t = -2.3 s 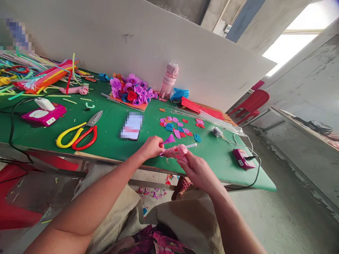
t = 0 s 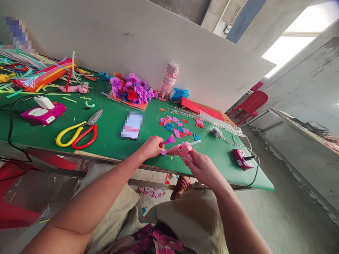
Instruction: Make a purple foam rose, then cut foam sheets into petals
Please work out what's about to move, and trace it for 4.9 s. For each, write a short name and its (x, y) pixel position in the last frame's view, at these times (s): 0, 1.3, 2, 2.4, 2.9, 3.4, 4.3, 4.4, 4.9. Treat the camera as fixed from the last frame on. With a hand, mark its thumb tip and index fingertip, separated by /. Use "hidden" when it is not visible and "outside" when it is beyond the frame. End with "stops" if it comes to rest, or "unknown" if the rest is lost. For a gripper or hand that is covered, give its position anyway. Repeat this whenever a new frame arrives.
pink hot glue gun: (183, 149) (181, 152) (181, 152) (183, 152) (180, 152) (181, 152) (215, 150) stops
purple foam rose: (171, 140) (170, 141) (170, 142) (170, 142) (170, 142) (170, 142) (161, 125) (166, 124) (173, 122)
purple foam petal: (164, 152) (161, 154) (162, 154) (162, 154) (161, 154) (162, 154) (170, 140) (173, 139) (174, 133)
left hand: (161, 149)/(161, 152) (160, 152)/(162, 153) (159, 152)/(162, 153) (159, 151)/(162, 152) (160, 152)/(161, 153) (159, 152)/(162, 153) (171, 137)/(165, 137) (173, 136)/(167, 136) (177, 132)/(174, 132)
right hand: (185, 156)/(183, 159) (181, 160)/(181, 163) (182, 160)/(182, 162) (185, 160)/(182, 160) (180, 160)/(179, 162) (182, 160)/(181, 162) (212, 149)/(213, 156) (211, 148)/(215, 155) (176, 133)/(175, 136)

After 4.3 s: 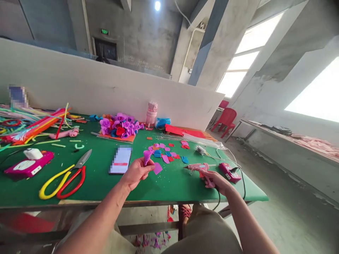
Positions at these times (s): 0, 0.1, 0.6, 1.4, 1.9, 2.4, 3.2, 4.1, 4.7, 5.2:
purple foam rose: (147, 156) (151, 155) (159, 151) (159, 152) (157, 153) (160, 153) (162, 155) stops
purple foam petal: (157, 169) (159, 167) (161, 161) (171, 154) (168, 154) (169, 154) (167, 155) hidden hidden hidden
left hand: (158, 166)/(152, 167) (159, 164)/(154, 165) (163, 160)/(161, 160) (161, 159)/(156, 158) (163, 162)/(156, 161) (166, 164)/(160, 162) (168, 164)/(162, 162) (168, 161)/(160, 164) (166, 161)/(159, 164) (164, 162)/(159, 164)
right hand: (200, 169)/(203, 176) (198, 168)/(204, 175) (163, 161)/(162, 164) (173, 154)/(171, 157) (172, 155)/(169, 158) (172, 156)/(169, 159) (169, 156)/(166, 159) (167, 156)/(164, 158) (166, 157)/(162, 158) (165, 159)/(160, 157)

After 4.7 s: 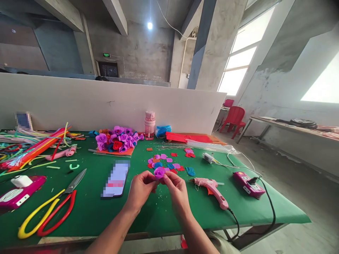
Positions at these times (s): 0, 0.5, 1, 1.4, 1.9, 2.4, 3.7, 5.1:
left hand: (164, 179)/(157, 183) (162, 180)/(157, 183) (159, 182)/(157, 183) (157, 175)/(157, 172) (156, 176)/(158, 176) (156, 176)/(157, 175) (155, 179)/(156, 179) (161, 178)/(162, 175)
right hand: (163, 175)/(159, 176) (162, 177)/(157, 174) (155, 181)/(158, 172) (161, 176)/(164, 168) (155, 181)/(159, 172) (154, 181)/(158, 173) stops

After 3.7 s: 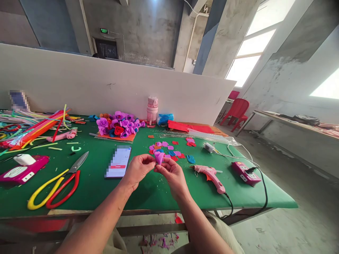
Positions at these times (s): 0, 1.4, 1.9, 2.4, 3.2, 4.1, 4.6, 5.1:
purple foam rose: (159, 157) (159, 155) (155, 154) (151, 151) (160, 152) (158, 154) (161, 155) (163, 156)
left hand: (158, 163)/(158, 163) (164, 163)/(164, 160) (159, 158)/(159, 158) (157, 155)/(155, 156) (159, 158)/(161, 158) (163, 163)/(160, 163) (166, 165)/(163, 164) (168, 167)/(166, 165)
right hand: (157, 166)/(158, 160) (157, 164)/(161, 160) (163, 161)/(159, 157) (157, 167)/(155, 156) (160, 162)/(159, 166) (162, 163)/(163, 162) (164, 160)/(165, 166) (163, 163)/(163, 163)

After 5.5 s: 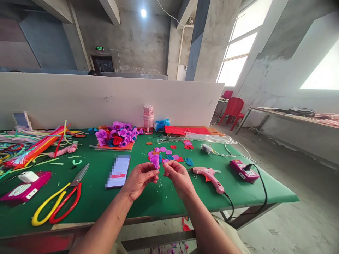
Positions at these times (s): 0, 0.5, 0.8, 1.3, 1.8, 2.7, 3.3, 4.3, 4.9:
purple foam rose: (155, 161) (155, 160) (157, 161) (152, 158) (151, 160) (152, 164) (151, 165) (153, 165) (180, 157)
left hand: (160, 171)/(159, 169) (161, 170)/(158, 169) (162, 170)/(160, 169) (157, 169)/(156, 169) (156, 170)/(154, 169) (156, 174)/(154, 174) (155, 174)/(152, 174) (157, 175)/(157, 176) outside
right hand: (164, 164)/(164, 168) (161, 167)/(161, 167) (161, 167)/(162, 168) (175, 159)/(174, 162) (157, 171)/(158, 169) (157, 171)/(158, 173) (164, 164)/(164, 167) (151, 174)/(152, 173) (176, 164)/(175, 162)

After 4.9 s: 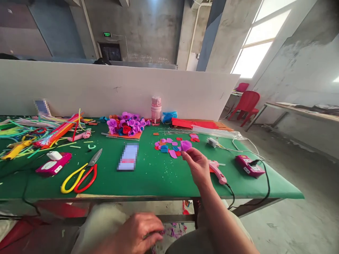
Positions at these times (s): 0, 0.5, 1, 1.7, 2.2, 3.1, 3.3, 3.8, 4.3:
purple foam rose: (186, 146) (175, 149) (165, 154) (164, 157) (165, 157) (164, 159) (163, 158) (162, 160) (162, 161)
left hand: (161, 229)/(172, 225) (167, 171)/(171, 159) (168, 161)/(165, 155) (160, 158)/(160, 156) (161, 158)/(161, 157) (163, 159)/(162, 158) (164, 159)/(162, 157) (163, 161)/(163, 159) (163, 163)/(164, 162)
right hand: (182, 152)/(181, 151) (174, 155)/(173, 151) (166, 158)/(166, 154) (171, 153)/(166, 152) (170, 155)/(164, 155) (173, 153)/(167, 158) (172, 154)/(167, 158) (177, 151)/(171, 154) (179, 151)/(172, 154)

